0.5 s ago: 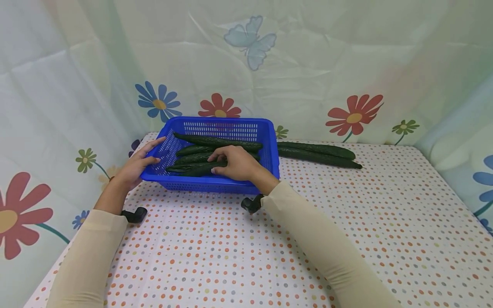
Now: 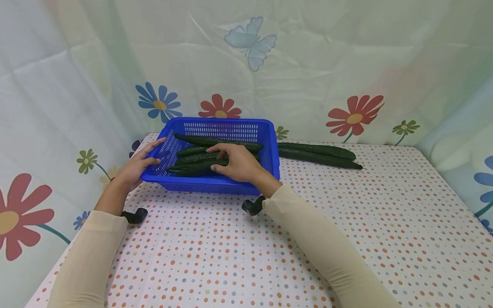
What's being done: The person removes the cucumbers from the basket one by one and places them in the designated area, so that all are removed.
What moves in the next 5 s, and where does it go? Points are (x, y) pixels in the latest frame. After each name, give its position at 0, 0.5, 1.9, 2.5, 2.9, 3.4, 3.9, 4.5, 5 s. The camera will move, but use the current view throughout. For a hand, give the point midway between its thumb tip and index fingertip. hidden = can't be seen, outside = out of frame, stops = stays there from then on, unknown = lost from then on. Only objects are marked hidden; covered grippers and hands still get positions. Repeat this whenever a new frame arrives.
dark green cucumber: (210, 167) (210, 159) (259, 165) (295, 151) (318, 144) (318, 146) (309, 155) (311, 157) (312, 161)
right hand: (220, 160) (224, 158) (285, 163) (325, 150) (349, 144) (352, 146) (331, 154) (332, 158) (333, 163)

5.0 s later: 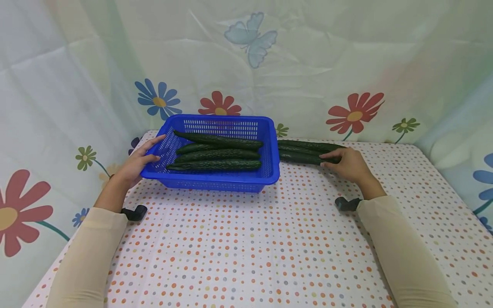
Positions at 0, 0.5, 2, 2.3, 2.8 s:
right hand: (332, 161) (332, 164) (316, 157) (300, 154) (260, 125)

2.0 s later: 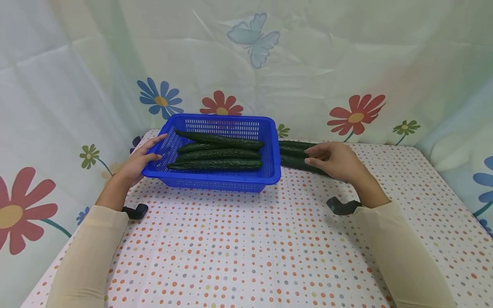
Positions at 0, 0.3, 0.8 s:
right hand: (317, 157) (301, 154) (262, 125)

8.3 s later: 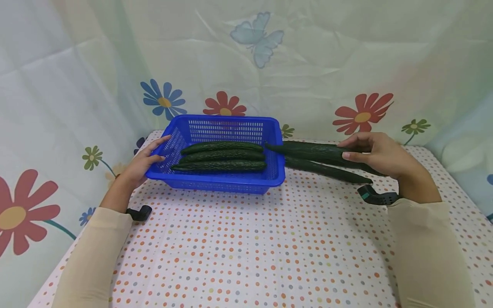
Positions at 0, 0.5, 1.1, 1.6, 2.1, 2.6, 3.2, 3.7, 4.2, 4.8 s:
long dark green cucumber: (326, 153) (341, 155) (329, 169) (324, 173) (322, 173) (322, 166) (322, 169) (322, 170) (327, 172) (327, 172)
right hand: (352, 152) (365, 154) (341, 166) (339, 174) (341, 174) (342, 166) (341, 170) (340, 171) (325, 161) (278, 169)

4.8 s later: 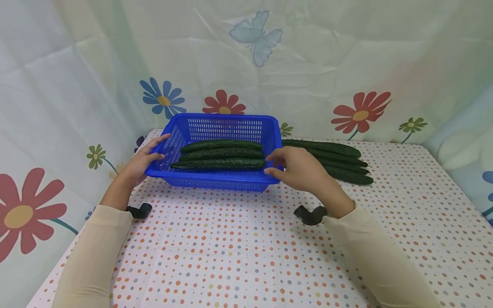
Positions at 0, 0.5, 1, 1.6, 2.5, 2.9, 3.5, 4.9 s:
right hand: (277, 168) (246, 168) (237, 164) (239, 166) (240, 169) (240, 171) (242, 172) (235, 155)

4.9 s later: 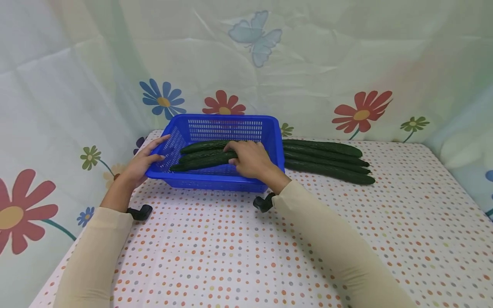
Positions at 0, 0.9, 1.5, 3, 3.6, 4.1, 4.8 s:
bumpy dark green cucumber: (218, 159) (227, 155) (245, 162) (294, 168) (327, 158) (332, 160) (318, 174)
right hand: (236, 156) (257, 155) (280, 162) (330, 171) (365, 161) (374, 164) (351, 175)

